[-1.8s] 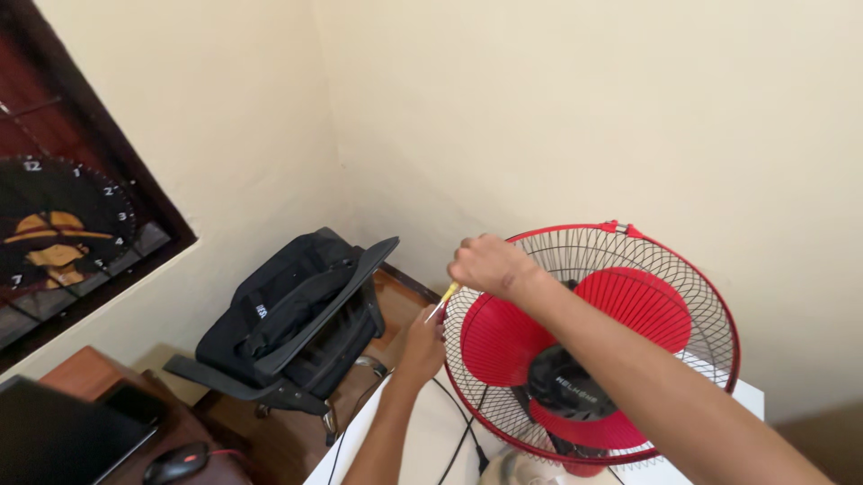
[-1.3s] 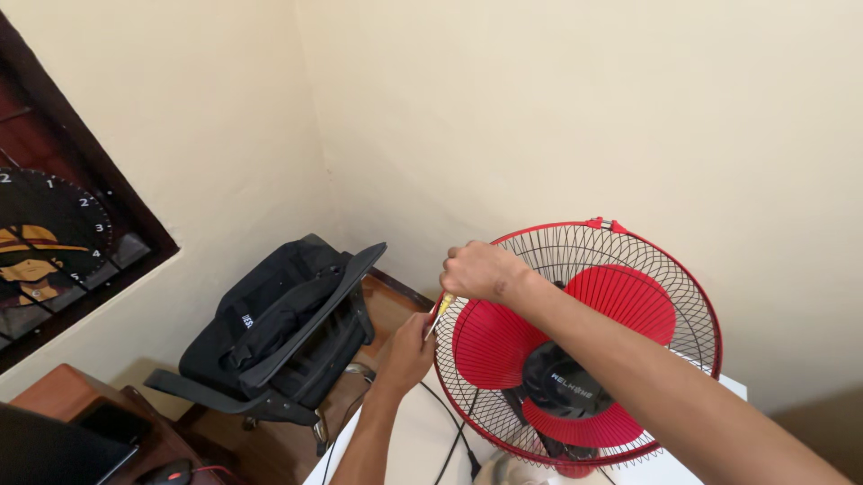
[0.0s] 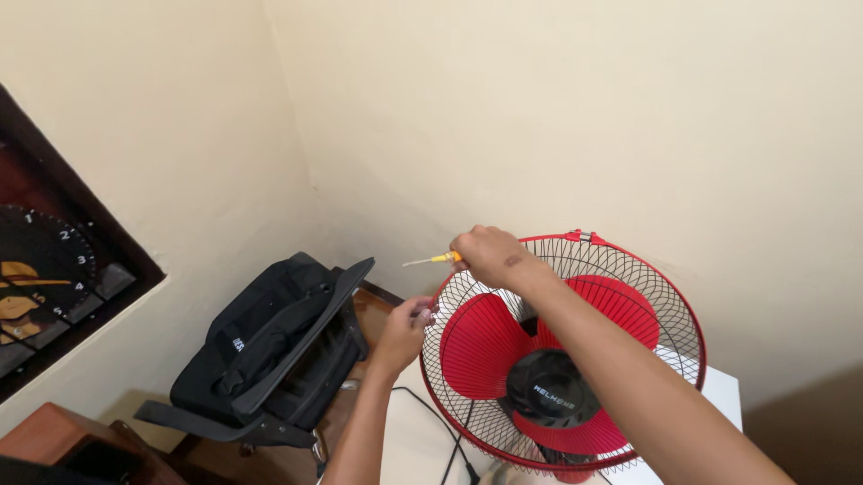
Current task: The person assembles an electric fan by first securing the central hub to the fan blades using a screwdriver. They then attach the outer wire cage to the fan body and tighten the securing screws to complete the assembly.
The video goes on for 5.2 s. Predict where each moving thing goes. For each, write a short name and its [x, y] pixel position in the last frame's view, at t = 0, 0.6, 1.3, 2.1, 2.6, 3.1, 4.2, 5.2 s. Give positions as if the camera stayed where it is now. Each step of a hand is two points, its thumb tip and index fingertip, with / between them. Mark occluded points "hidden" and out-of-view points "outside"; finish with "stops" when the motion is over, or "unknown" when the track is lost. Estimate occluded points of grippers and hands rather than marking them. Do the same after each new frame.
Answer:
yellow-handled screwdriver: [446, 257] [514, 229] [630, 233] [706, 329] [711, 358] [695, 404] [584, 465] [536, 468]
red electric fan with wire cage: [561, 357] [548, 363] [546, 348] [530, 328] [527, 321] [522, 331] [515, 323] [536, 326]
left hand: [428, 314]/[435, 306] [470, 256]/[470, 257] [477, 243]/[474, 238] [636, 292]/[650, 266] [656, 318]/[673, 286] [638, 376]/[659, 356] [497, 436]/[498, 426] [477, 433]/[473, 415]
right hand: [461, 263]/[460, 263] [526, 234]/[517, 226] [600, 240]/[627, 262] [669, 328]/[694, 350] [671, 345]/[685, 369] [662, 383]/[669, 404] [556, 449]/[554, 432] [520, 449]/[522, 435]

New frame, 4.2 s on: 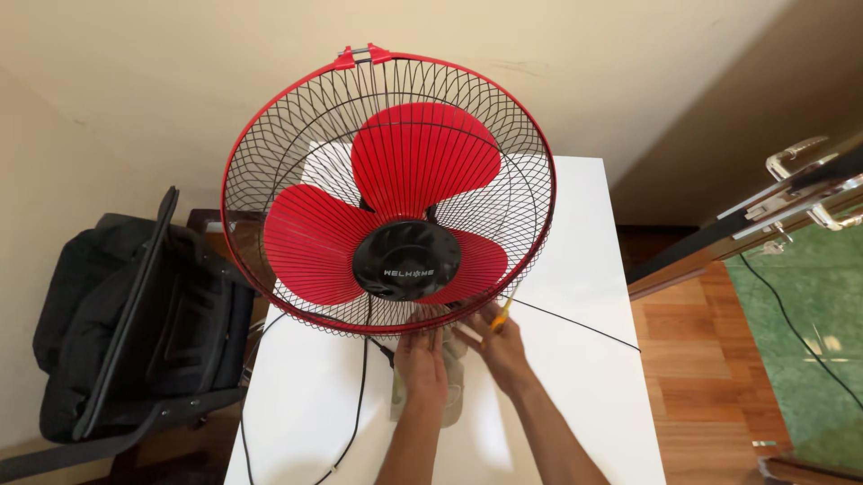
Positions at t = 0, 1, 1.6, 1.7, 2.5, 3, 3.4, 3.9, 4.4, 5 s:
yellow-handled screwdriver: [503, 314] [466, 333] [417, 346] [417, 345] [442, 344] [451, 337] [470, 335] [465, 332] [461, 329] [487, 329]
red electric fan with wire cage: [391, 209] [418, 200] [427, 195] [430, 196] [422, 194] [424, 178] [414, 187] [411, 184] [413, 189] [410, 198]
left hand: [422, 325]/[420, 314] [404, 329]/[394, 315] [341, 324]/[342, 312] [342, 325]/[342, 314] [343, 324]/[338, 307] [399, 334]/[394, 322] [397, 337]/[389, 324] [398, 339]/[390, 318] stops
right hand: [474, 313]/[468, 297] [446, 325]/[444, 310] [395, 336]/[392, 325] [392, 334]/[389, 325] [421, 333]/[424, 319] [432, 332]/[431, 316] [460, 320]/[444, 308] [463, 321]/[442, 309] [455, 318]/[434, 312] [473, 317]/[468, 304]

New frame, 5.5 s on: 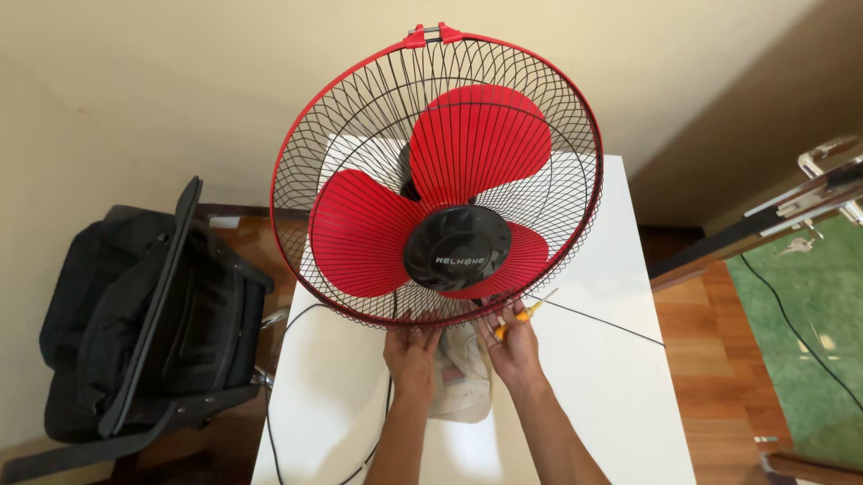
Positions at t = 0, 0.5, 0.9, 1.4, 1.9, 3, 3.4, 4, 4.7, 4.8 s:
yellow-handled screwdriver: [523, 315] [507, 333] [470, 345] [412, 375] [409, 356] [594, 119] [541, 55] [501, 70] [496, 68] [507, 53]
red electric fan with wire cage: [441, 195] [447, 196] [441, 196] [463, 198] [447, 215] [448, 238] [464, 218] [466, 212] [465, 216] [463, 218]
left hand: [417, 330]/[409, 313] [403, 331]/[399, 316] [382, 334]/[377, 325] [341, 314]/[341, 309] [287, 279]/[283, 261] [348, 114]/[344, 112] [419, 65]/[406, 65] [413, 66]/[423, 70] [427, 80]/[429, 54] [430, 86]/[426, 60]
right hand: [503, 307]/[504, 295] [493, 318]/[483, 311] [452, 333]/[445, 321] [393, 380]/[393, 387] [411, 363]/[419, 354] [561, 128]/[581, 147] [554, 52]/[548, 65] [515, 77]/[497, 60] [499, 63]/[496, 72] [502, 65]/[490, 54]

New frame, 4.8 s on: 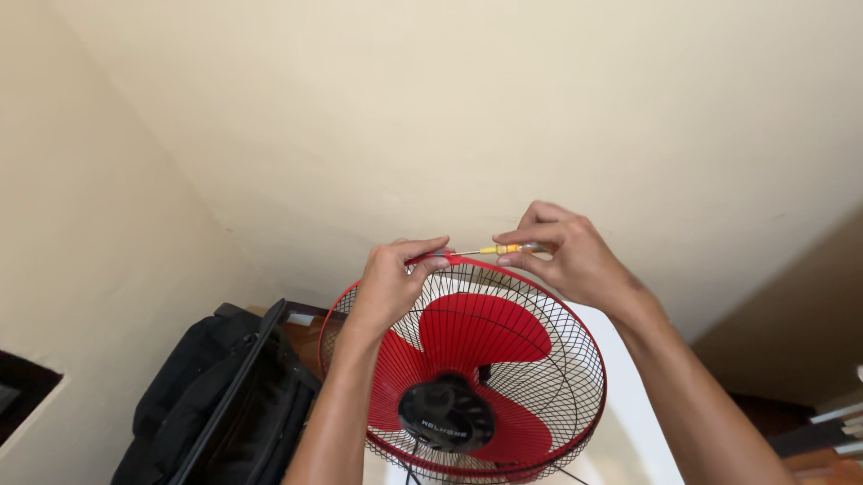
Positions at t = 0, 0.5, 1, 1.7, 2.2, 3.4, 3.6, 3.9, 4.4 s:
yellow-handled screwdriver: [504, 249] [506, 257] [510, 249] [504, 252] [500, 250] [501, 239] [506, 232] [503, 247] [505, 255]
left hand: [446, 260]/[447, 239] [449, 260]/[449, 246] [451, 256]/[448, 244] [450, 259]/[447, 247] [448, 255]/[445, 243] [451, 255]/[446, 242] [451, 254]/[445, 237] [451, 253]/[438, 226] [449, 271]/[423, 262]
right hand: [497, 259]/[492, 246] [505, 251]/[516, 258] [514, 243]/[516, 227] [509, 234]/[512, 242] [504, 242]/[510, 236] [499, 230]/[504, 240] [504, 241]/[508, 237] [499, 242]/[512, 242] [505, 247]/[513, 263]

